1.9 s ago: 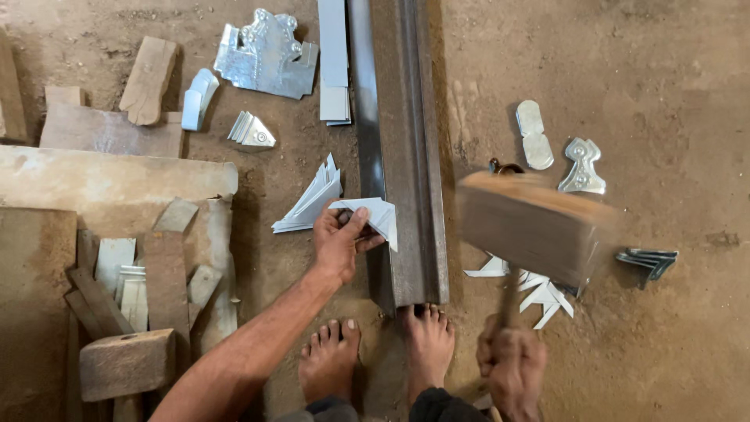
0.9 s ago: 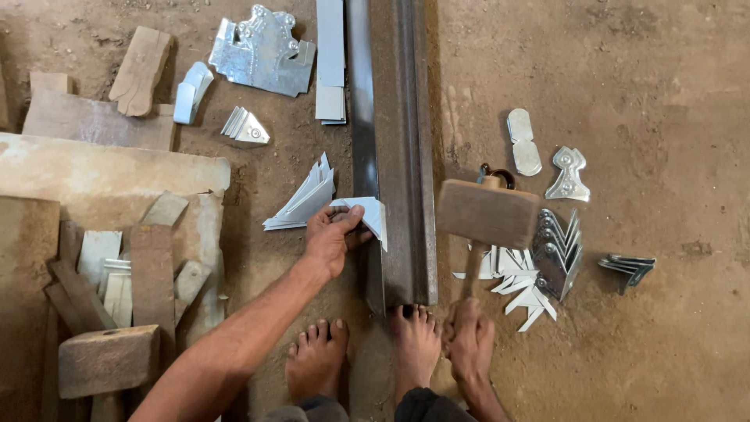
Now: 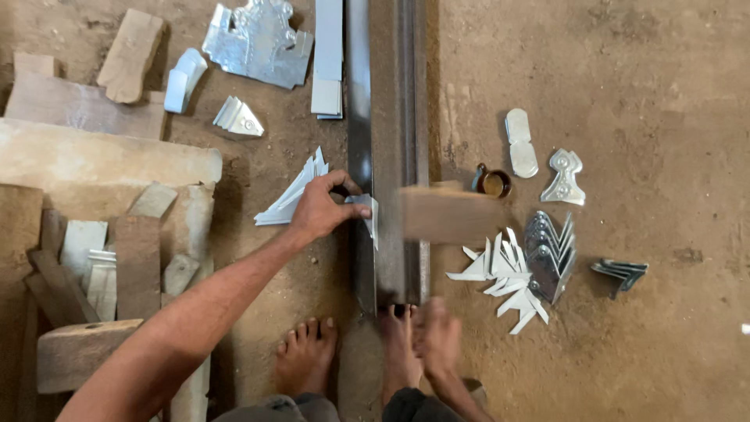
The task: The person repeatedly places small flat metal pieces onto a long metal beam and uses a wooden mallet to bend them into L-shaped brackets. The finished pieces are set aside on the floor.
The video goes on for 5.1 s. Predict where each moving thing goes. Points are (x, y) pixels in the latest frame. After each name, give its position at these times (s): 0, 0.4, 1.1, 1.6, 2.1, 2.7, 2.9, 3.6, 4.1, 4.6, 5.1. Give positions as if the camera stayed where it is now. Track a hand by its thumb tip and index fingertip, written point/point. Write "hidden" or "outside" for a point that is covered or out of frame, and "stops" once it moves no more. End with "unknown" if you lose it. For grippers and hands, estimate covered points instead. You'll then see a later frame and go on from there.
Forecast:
wooden mallet: (445, 220) (491, 239) (504, 248) (468, 234) (510, 289) (445, 250) (436, 235) (415, 220) (585, 358) (410, 234) (605, 270)
flat angular metal piece: (369, 216) (371, 206) (418, 236) (418, 234) hidden hidden hidden hidden hidden hidden hidden
flat angular metal piece: hidden hidden hidden hidden hidden (354, 219) (359, 233) (356, 238) (360, 238) (359, 234) (365, 225)
left hand: (368, 214)/(354, 196) (378, 217)/(372, 200) (393, 263)/(399, 247) (391, 263)/(400, 246) (402, 251)/(411, 239) (347, 227)/(350, 216) (352, 239)/(359, 217) (350, 238)/(361, 202) (353, 240)/(360, 223) (352, 238)/(358, 218) (357, 235)/(351, 224)
right hand: (444, 305)/(423, 332) (463, 312)/(444, 328) (473, 322)/(479, 303) (466, 321)/(476, 303) (471, 348)/(477, 336) (440, 338)/(449, 318) (440, 329)/(441, 322) (435, 315)/(438, 312) (469, 341)/(461, 339) (417, 328)/(412, 325) (431, 324)/(427, 311)

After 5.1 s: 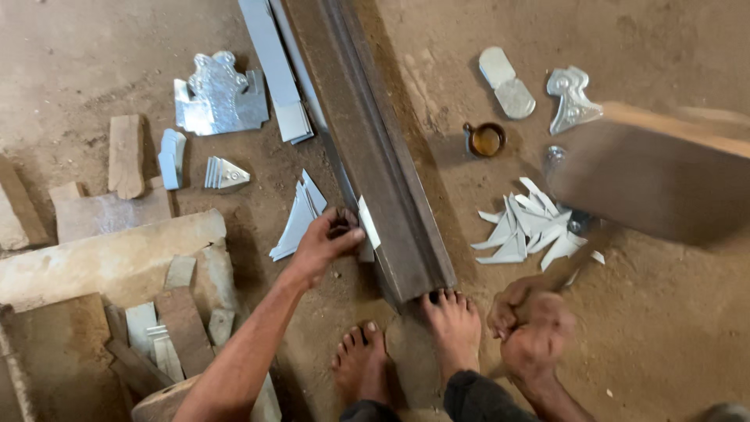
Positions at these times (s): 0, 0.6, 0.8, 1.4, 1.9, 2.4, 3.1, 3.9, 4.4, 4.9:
wooden mallet: (650, 182) (469, 197) (511, 225) (536, 189) (480, 198) (471, 234) (484, 231) (461, 217) (444, 176) (635, 203)
flat angular metal piece: (368, 225) (370, 232) (418, 214) (420, 205) (419, 205) hidden hidden hidden hidden hidden
left hand: (362, 238)/(355, 229) (374, 251)/(364, 249) (392, 232)/(391, 222) (398, 185)/(396, 176) (397, 188)/(396, 184) (423, 314)/(428, 293) (343, 212)/(345, 213) (343, 208)/(345, 208) stops
right hand: (472, 299)/(466, 286) (476, 299)/(473, 320) (513, 314)/(508, 312) (513, 291)/(510, 271) (500, 302)/(498, 287) (473, 327)/(478, 298) (518, 314)/(528, 316) (484, 298)/(486, 309) (473, 279)/(477, 299) (500, 291)/(482, 299)

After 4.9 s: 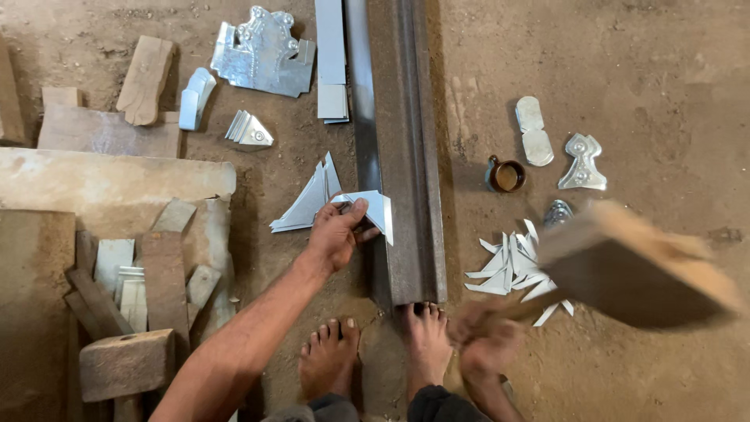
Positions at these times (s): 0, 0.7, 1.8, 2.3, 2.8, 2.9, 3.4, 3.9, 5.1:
wooden mallet: (627, 270) (421, 213) (529, 228) (475, 234) (464, 240) (501, 243) (427, 260) (473, 259) (494, 216)
flat angular metal piece: (375, 209) (379, 214) (438, 223) (432, 233) (431, 232) (442, 234) hidden hidden hidden
flat angular metal piece: hidden hidden hidden hidden hidden hidden (314, 194) (369, 237) (378, 234)
left hand: (363, 202)/(363, 201) (377, 212)/(366, 195) (415, 257)/(428, 237) (409, 259)/(416, 245) (414, 257)/(420, 243) (422, 266)/(436, 251) (300, 214)/(298, 197) (360, 233)/(361, 217) (375, 232)/(377, 213)
right hand: (491, 318)/(468, 322) (443, 305)/(434, 314) (507, 307)/(496, 299) (487, 319)/(484, 306) (488, 321)/(486, 313) (497, 330)/(494, 324) (442, 340)/(442, 334) (464, 338)/(465, 331) (500, 331)/(481, 344)

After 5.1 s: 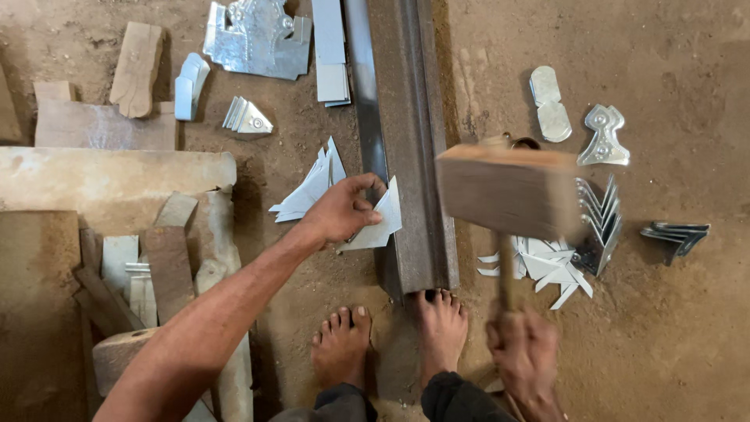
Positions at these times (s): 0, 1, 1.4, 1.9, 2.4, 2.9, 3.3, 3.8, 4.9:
wooden mallet: (506, 197) (442, 211) (510, 191) (436, 210) (521, 226) (511, 226) (488, 223) (485, 255) (493, 240)
flat angular metal piece: (383, 220) (388, 213) (386, 212) (386, 219) (440, 209) (435, 209) (434, 210) hidden hidden
left hand: (380, 218)/(382, 199) (382, 219)/(376, 205) (382, 218)/(375, 203) (385, 215)/(373, 216) (428, 196)/(423, 179) (431, 197)/(419, 183) (427, 197)/(419, 182) (442, 286)/(448, 275) (368, 197)/(367, 196)
right hand: (514, 318)/(494, 330) (487, 293)/(471, 314) (497, 289)/(472, 318) (476, 286)/(452, 308) (518, 325)/(520, 307) (504, 319)/(496, 307) (493, 329)/(488, 314) (484, 338)/(503, 303) (476, 316)/(474, 319)

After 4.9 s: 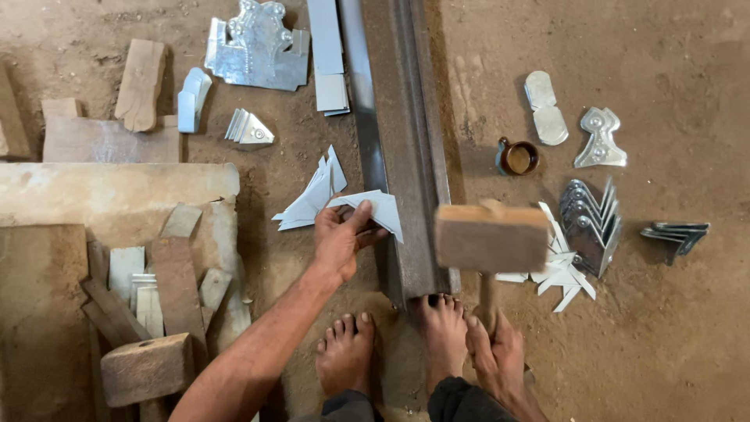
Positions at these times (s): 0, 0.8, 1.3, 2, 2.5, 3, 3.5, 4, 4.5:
wooden mallet: (491, 244) (471, 212) (568, 213) (574, 194) (687, 201) (634, 233) (540, 187) (520, 221) (530, 220)
flat angular metal piece: (382, 210) (382, 207) (383, 208) (385, 205) (390, 207) (391, 208) (390, 207) (465, 221) (449, 221)
left hand: (367, 204)/(366, 203) (370, 202)/(369, 200) (371, 200)/(372, 200) (373, 198)/(374, 199) (380, 200)/(369, 182) (389, 205)/(374, 192) (390, 207)/(374, 192) (442, 225)/(453, 206) (426, 250)/(428, 240)
right hand: (477, 319)/(475, 322) (495, 310)/(489, 315) (505, 300)/(484, 306) (502, 287)/(480, 305) (436, 308)/(434, 292) (518, 294)/(485, 302) (493, 276)/(467, 297) (512, 300)/(500, 297) (517, 303)/(511, 286)

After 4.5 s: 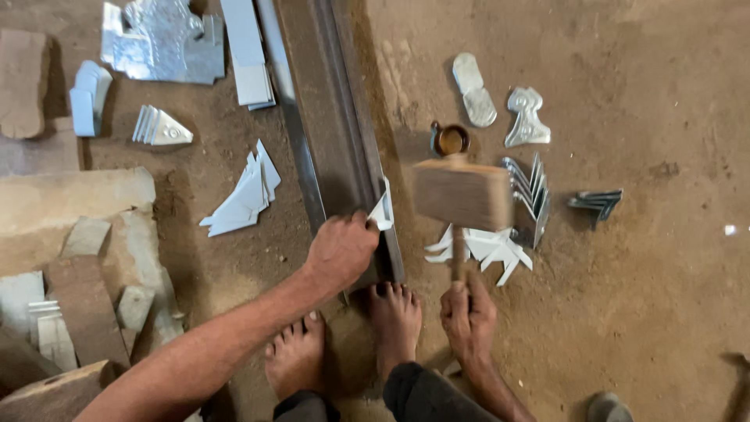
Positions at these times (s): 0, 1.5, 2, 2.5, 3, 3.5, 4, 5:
wooden mallet: (462, 200) (470, 318) (470, 318) (470, 318) (470, 318) hidden hidden hidden
left hand: (361, 240)/(363, 230) (349, 296)/(316, 210) (378, 287)/(334, 205) (381, 283)/(338, 203) (376, 287)/(332, 208) (247, 267)/(243, 239) outside outside
right hand: (452, 283)/(447, 267) (433, 335)/(427, 323) (402, 276)/(396, 279) (441, 168)/(476, 129) (419, 175)/(450, 127) unknown

